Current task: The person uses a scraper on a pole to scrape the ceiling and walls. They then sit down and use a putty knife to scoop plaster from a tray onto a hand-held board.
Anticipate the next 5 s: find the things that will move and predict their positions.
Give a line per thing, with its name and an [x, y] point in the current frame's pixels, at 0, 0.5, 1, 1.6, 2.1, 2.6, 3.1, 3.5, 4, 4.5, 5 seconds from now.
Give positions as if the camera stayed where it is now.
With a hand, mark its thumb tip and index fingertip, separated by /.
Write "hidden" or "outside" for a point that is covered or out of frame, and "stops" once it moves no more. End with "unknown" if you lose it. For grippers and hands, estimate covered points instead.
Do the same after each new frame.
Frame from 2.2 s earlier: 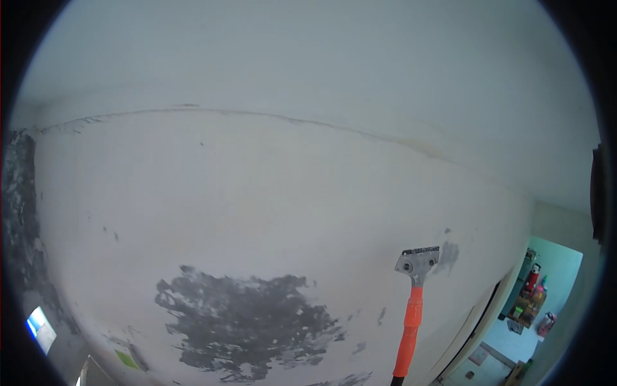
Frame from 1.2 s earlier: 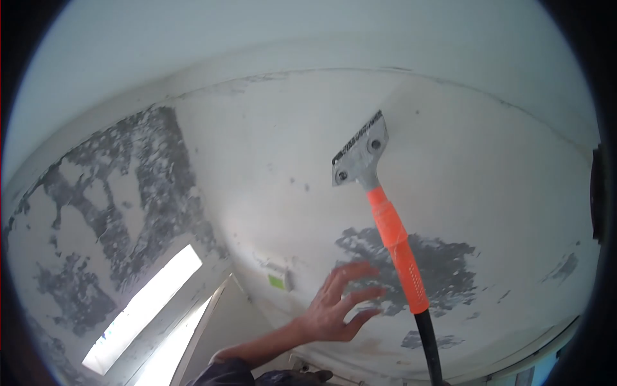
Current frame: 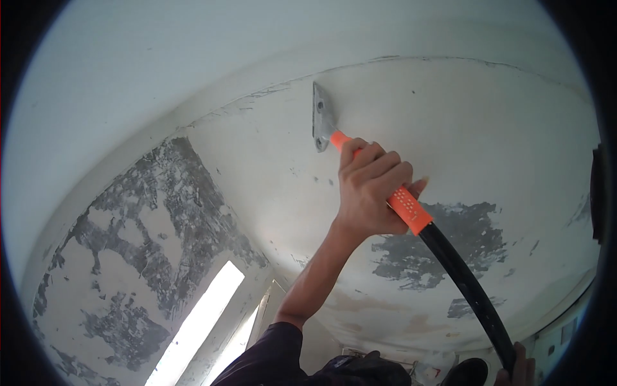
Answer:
long scraper with orange and black handle: [422, 226] [415, 227] [388, 224] [378, 219] [374, 219] [335, 204] [373, 228] [373, 221] [373, 224] [357, 221] [366, 230]
left hand: [419, 185]/[398, 193] [405, 181]/[380, 189] [386, 186]/[361, 192] [373, 180]/[347, 187] [367, 180]/[340, 187] [342, 174]/[318, 184] [368, 191]/[347, 198] [375, 185]/[350, 193] [375, 190]/[350, 199] [360, 190]/[336, 195] [366, 195]/[342, 200]
right hand: [509, 364]/[522, 339] [507, 355]/[518, 334] [489, 358]/[502, 335] [484, 348]/[495, 325] [482, 346]/[491, 323] [466, 338]/[473, 317] [482, 347]/[490, 326] [474, 351]/[487, 329] [470, 351]/[478, 334] [452, 353]/[459, 334] [452, 358]/[461, 338]

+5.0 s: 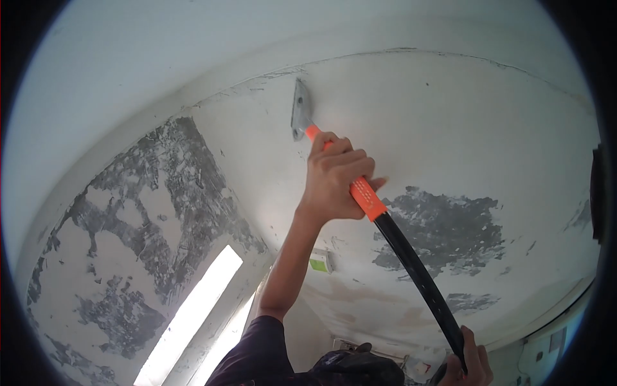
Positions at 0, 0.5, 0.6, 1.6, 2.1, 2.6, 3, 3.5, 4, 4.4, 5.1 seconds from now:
long scraper with orange and black handle: [378, 214] [381, 221] [388, 218] [388, 199] [412, 196] [424, 194] [408, 194] [413, 198] [382, 184] [381, 190] [369, 193]
left hand: [377, 180]/[354, 184] [379, 184]/[355, 188] [383, 184]/[362, 188] [385, 161]/[354, 167] [387, 161]/[361, 167] [387, 158]/[367, 163] [383, 157]/[362, 165] [392, 161]/[368, 169] [364, 155]/[340, 163] [365, 164]/[341, 169] [359, 166]/[335, 170]
right hand: [456, 347]/[465, 327] [463, 354]/[470, 334] [475, 357]/[481, 336] [499, 337]/[505, 311] [516, 347]/[535, 315] [521, 354]/[556, 313] [513, 356]/[543, 319] [505, 355]/[536, 309] [483, 349]/[516, 300] [475, 360]/[516, 308] [479, 358]/[510, 310]

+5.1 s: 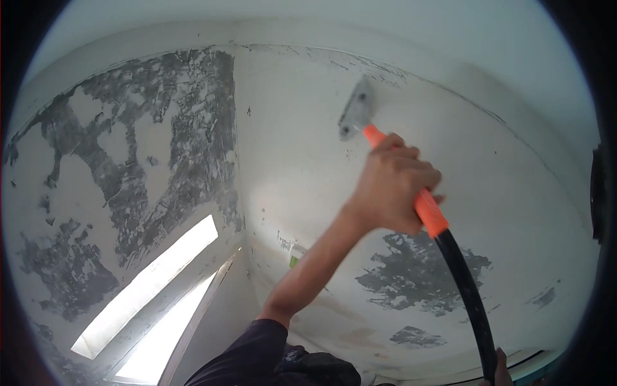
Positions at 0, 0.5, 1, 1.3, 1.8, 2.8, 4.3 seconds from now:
long scraper with orange and black handle: [439, 230] [398, 192] [496, 272] [496, 275] [481, 254] [488, 278] [509, 301]
left hand: [432, 199]/[416, 195] [393, 166]/[377, 165] [483, 234]/[479, 231] [483, 240]/[481, 235] [475, 219]/[470, 220] [486, 240]/[484, 239] [504, 263]/[508, 261]
right hand: [487, 379]/[505, 348] [474, 346]/[488, 316] outside/[515, 375] outside/[512, 374] [501, 383]/[514, 362] outside/[503, 379] outside

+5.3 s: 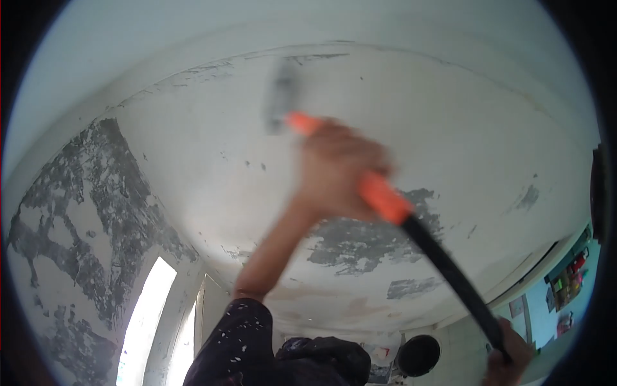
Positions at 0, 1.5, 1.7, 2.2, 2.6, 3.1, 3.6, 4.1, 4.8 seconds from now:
long scraper with orange and black handle: [403, 216] [454, 233] [408, 220] [336, 199] [366, 205] [336, 202] [304, 181] [436, 221] [452, 216]
left hand: [369, 172]/[353, 174] [435, 188]/[422, 192] [383, 173]/[361, 176] [327, 157]/[302, 168] [350, 158]/[317, 167] [331, 161]/[298, 170] [299, 137]/[266, 150] [406, 175]/[391, 178] [428, 174]/[410, 177]
right hand: [487, 344]/[497, 315] [513, 364]/[525, 334] [491, 355]/[504, 323] [480, 331]/[484, 301] [478, 333]/[486, 302] [482, 337]/[486, 315] [459, 322]/[460, 295] [512, 346]/[518, 317] [519, 350]/[525, 322]

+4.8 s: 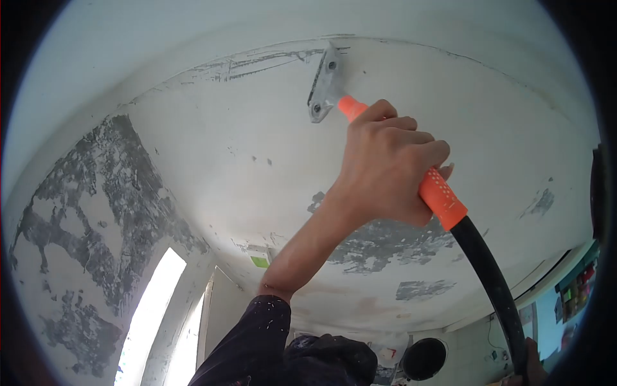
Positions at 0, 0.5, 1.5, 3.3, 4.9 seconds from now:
long scraper with orange and black handle: [456, 219] [372, 197] [279, 182] [231, 177] [148, 158]
left hand: [432, 172]/[410, 175] [362, 152]/[331, 161] [279, 151]/[257, 157] [239, 145]/[220, 156] [169, 136]/[157, 143]
right hand: [515, 370]/[527, 339] [500, 351]/[507, 321] [453, 333]/[454, 297] [370, 343]/[366, 277] [255, 258]/[205, 200]

